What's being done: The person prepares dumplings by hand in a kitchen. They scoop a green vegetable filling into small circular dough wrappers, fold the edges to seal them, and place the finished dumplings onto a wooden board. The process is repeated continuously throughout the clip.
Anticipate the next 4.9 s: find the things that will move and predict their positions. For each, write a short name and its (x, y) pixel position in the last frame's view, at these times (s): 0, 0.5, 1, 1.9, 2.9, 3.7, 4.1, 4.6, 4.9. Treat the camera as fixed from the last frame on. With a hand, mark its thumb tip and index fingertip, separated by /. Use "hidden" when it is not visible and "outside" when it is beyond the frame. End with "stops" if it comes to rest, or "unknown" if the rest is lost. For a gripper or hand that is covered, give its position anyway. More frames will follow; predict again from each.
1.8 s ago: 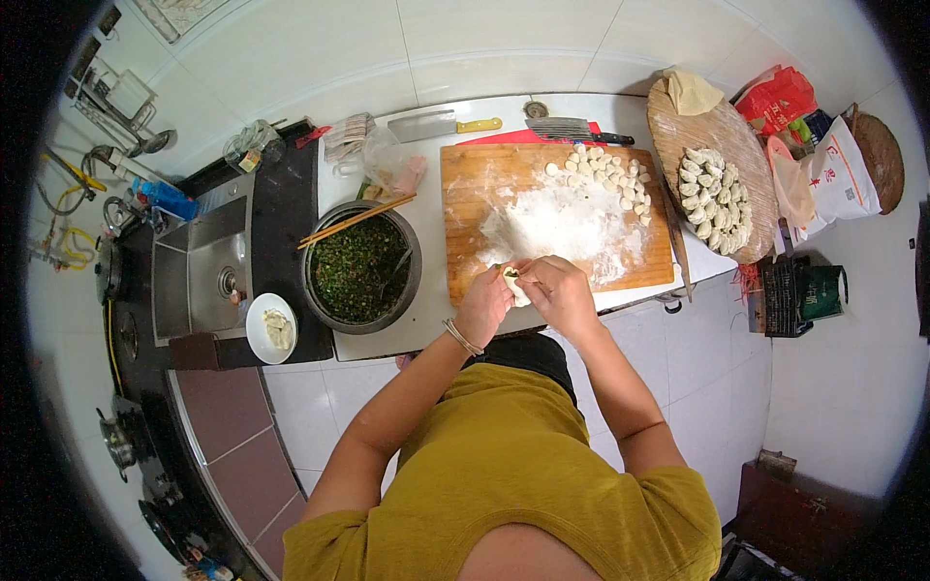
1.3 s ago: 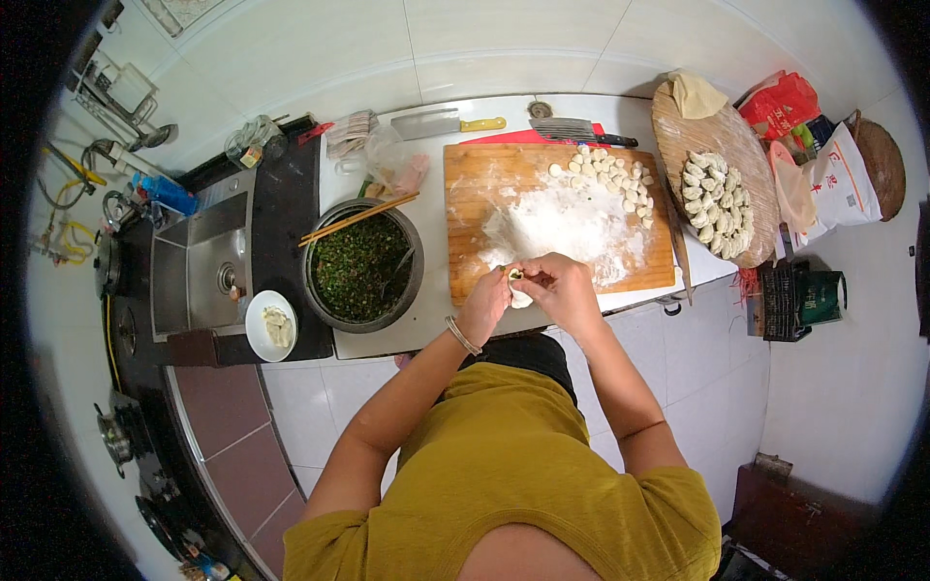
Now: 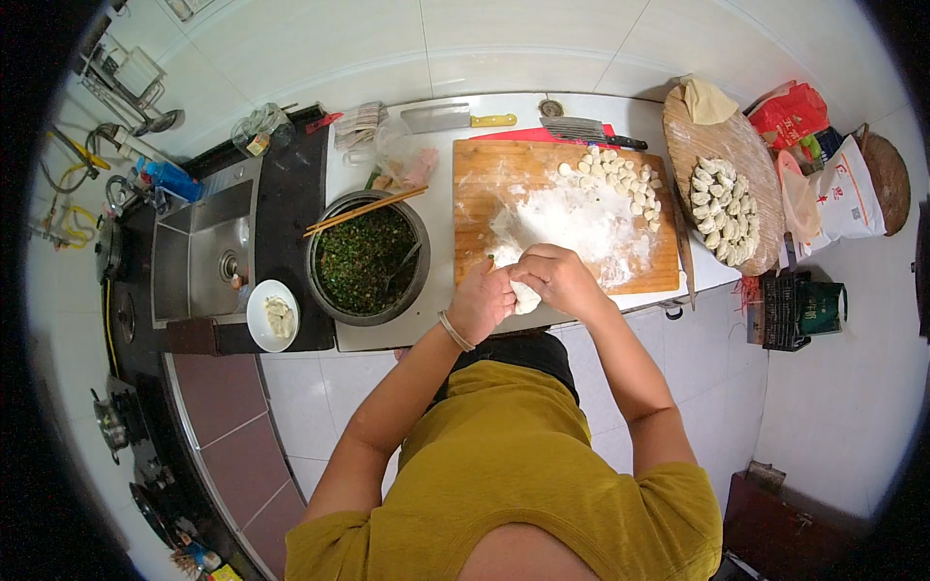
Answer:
pleated white dumpling: (514, 282) (497, 252) (506, 257) (504, 269) (532, 279) (533, 315) (533, 326) (623, 318) (676, 316)
left hand: (489, 254)/(531, 267) (445, 232)/(504, 225) (452, 242)/(509, 231) (456, 249)/(512, 246) (492, 252)/(547, 256) (509, 275)/(554, 295) (516, 275)/(560, 306) (618, 278)/(641, 304) (668, 273)/(687, 309)
right hand: (521, 278)/(516, 272) (538, 279)/(528, 264) (530, 273)/(532, 270) (528, 278)/(533, 274) (561, 289)/(562, 280) (553, 322)/(558, 317) (562, 331)/(556, 319) (639, 323)/(647, 317) (698, 316)/(699, 310)

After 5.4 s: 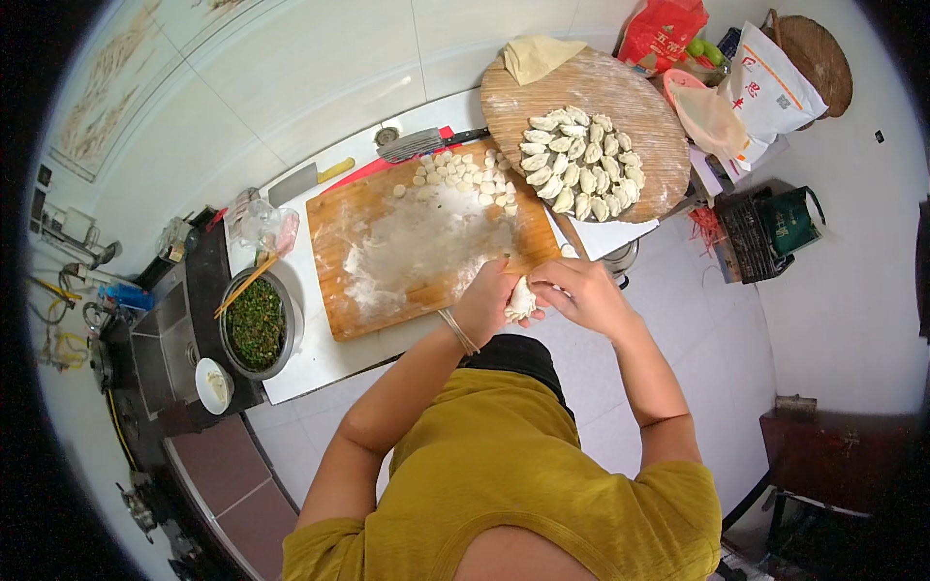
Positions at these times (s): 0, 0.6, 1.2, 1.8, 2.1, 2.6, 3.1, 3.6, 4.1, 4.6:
pleated white dumpling: (520, 299) (523, 283) (511, 256) (506, 251) (507, 254) (503, 250) stops
left hand: (508, 257)/(546, 285) (490, 238)/(546, 263) (466, 229)/(525, 233) (466, 234)/(519, 227) (468, 234)/(521, 229) (459, 231)/(518, 224) (455, 230)/(518, 222) (453, 231)/(517, 224) (455, 240)/(515, 225) (457, 237)/(504, 223)
right hand: (546, 290)/(539, 281) (540, 269)/(535, 257) (531, 276)/(534, 268) (521, 271)/(527, 264) (521, 270)/(528, 266) (518, 276)/(530, 260) (518, 276)/(526, 262) stops

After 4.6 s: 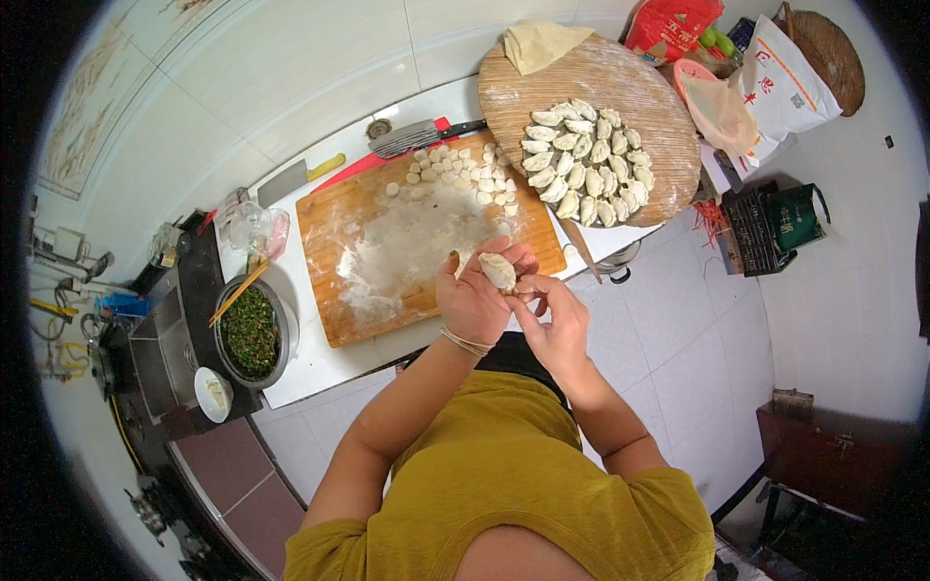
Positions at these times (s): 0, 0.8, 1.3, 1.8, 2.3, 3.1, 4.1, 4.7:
pleated white dumpling: (497, 270) (591, 222) (650, 159) (662, 118) (647, 106) (646, 108) (618, 120) (624, 107)
left hand: (453, 253)/(504, 240) (533, 212)/(572, 220) (573, 123)/(577, 135) (622, 113)/(614, 123) (622, 115)/(611, 127) (626, 114)/(606, 126) (605, 99)/(590, 111) (601, 94)/(598, 107)
right hand: (515, 300)/(526, 288) (573, 245)/(584, 228) (632, 180)/(638, 172) (647, 136)/(652, 131) (634, 123)/(637, 117) (633, 126)/(636, 119) (609, 124)/(620, 127) (611, 152)/(624, 150)

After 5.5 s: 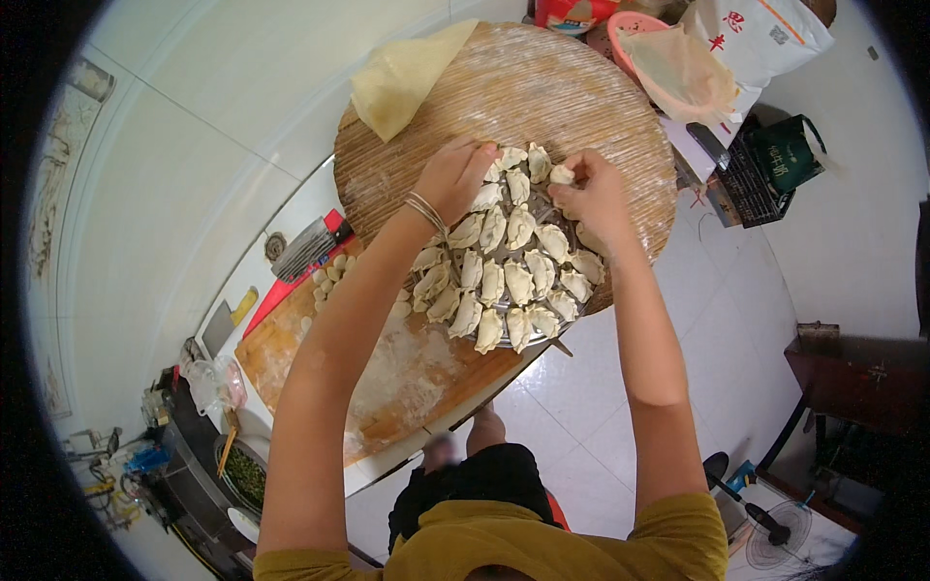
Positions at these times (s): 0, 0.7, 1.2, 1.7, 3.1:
pleated white dumpling: (562, 174) (538, 177) (525, 177) (513, 176) (546, 202)
right hand: (551, 193)/(565, 176) (529, 189)/(541, 173) (521, 190)/(523, 173) (523, 189)/(518, 167) (612, 239)/(616, 232)

